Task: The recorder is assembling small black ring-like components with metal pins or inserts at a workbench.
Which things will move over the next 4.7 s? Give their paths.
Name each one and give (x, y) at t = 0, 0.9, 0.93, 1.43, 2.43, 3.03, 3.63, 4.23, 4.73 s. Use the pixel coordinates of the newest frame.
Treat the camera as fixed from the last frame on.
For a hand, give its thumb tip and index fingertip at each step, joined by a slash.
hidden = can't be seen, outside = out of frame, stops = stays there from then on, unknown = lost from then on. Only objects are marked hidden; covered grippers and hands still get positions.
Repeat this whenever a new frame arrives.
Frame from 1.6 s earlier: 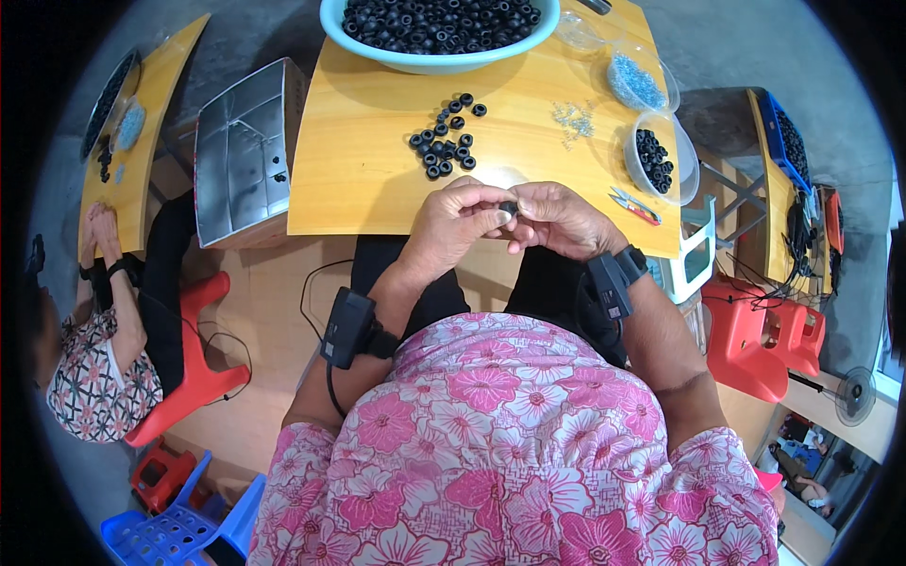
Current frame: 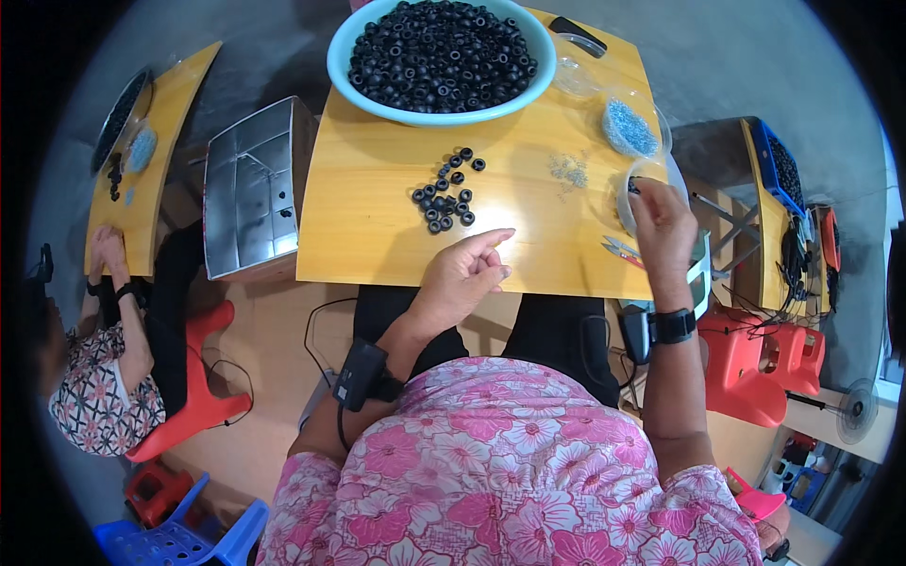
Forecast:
black plastic ring: (478, 164) (500, 214) (503, 222) (498, 255) (498, 256) (497, 256) (496, 248) stops
left hand: (506, 270)/(509, 235) (481, 246)/(481, 220) (483, 248)/(483, 221) (493, 263)/(496, 251) (499, 265)/(500, 253) (497, 264)/(499, 251) (496, 255)/(497, 244) (488, 245)/(485, 240) (493, 250)/(492, 242)
right hand: (637, 199)/(640, 185) (505, 219)/(497, 216) (508, 224)/(499, 222) (514, 246)/(510, 251) (564, 201)/(566, 198) (552, 204)/(550, 202) (520, 241)/(516, 233) (508, 246)/(499, 232) (511, 228)/(504, 220)

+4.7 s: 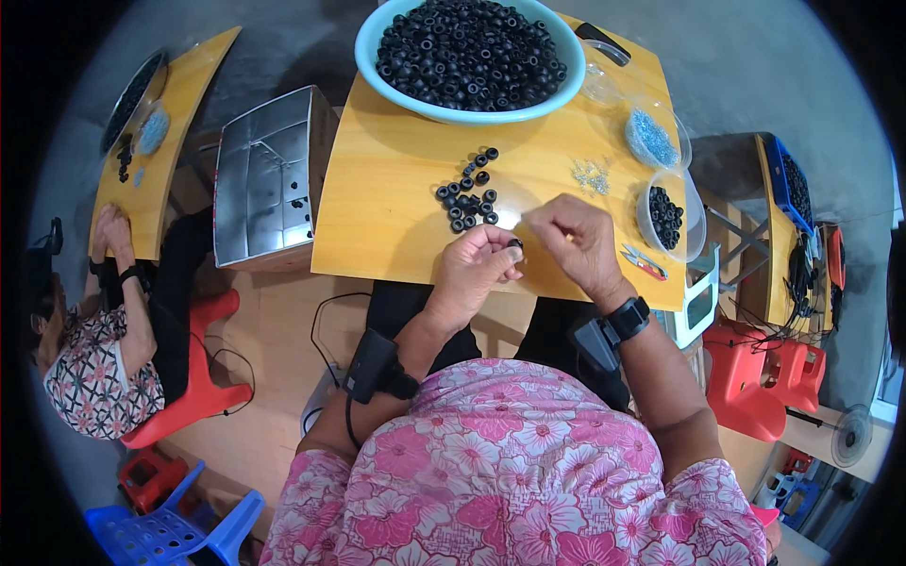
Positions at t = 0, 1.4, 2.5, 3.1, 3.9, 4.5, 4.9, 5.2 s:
small black ring piece: (469, 170) (518, 235) (535, 230) (531, 232) (524, 237) stops

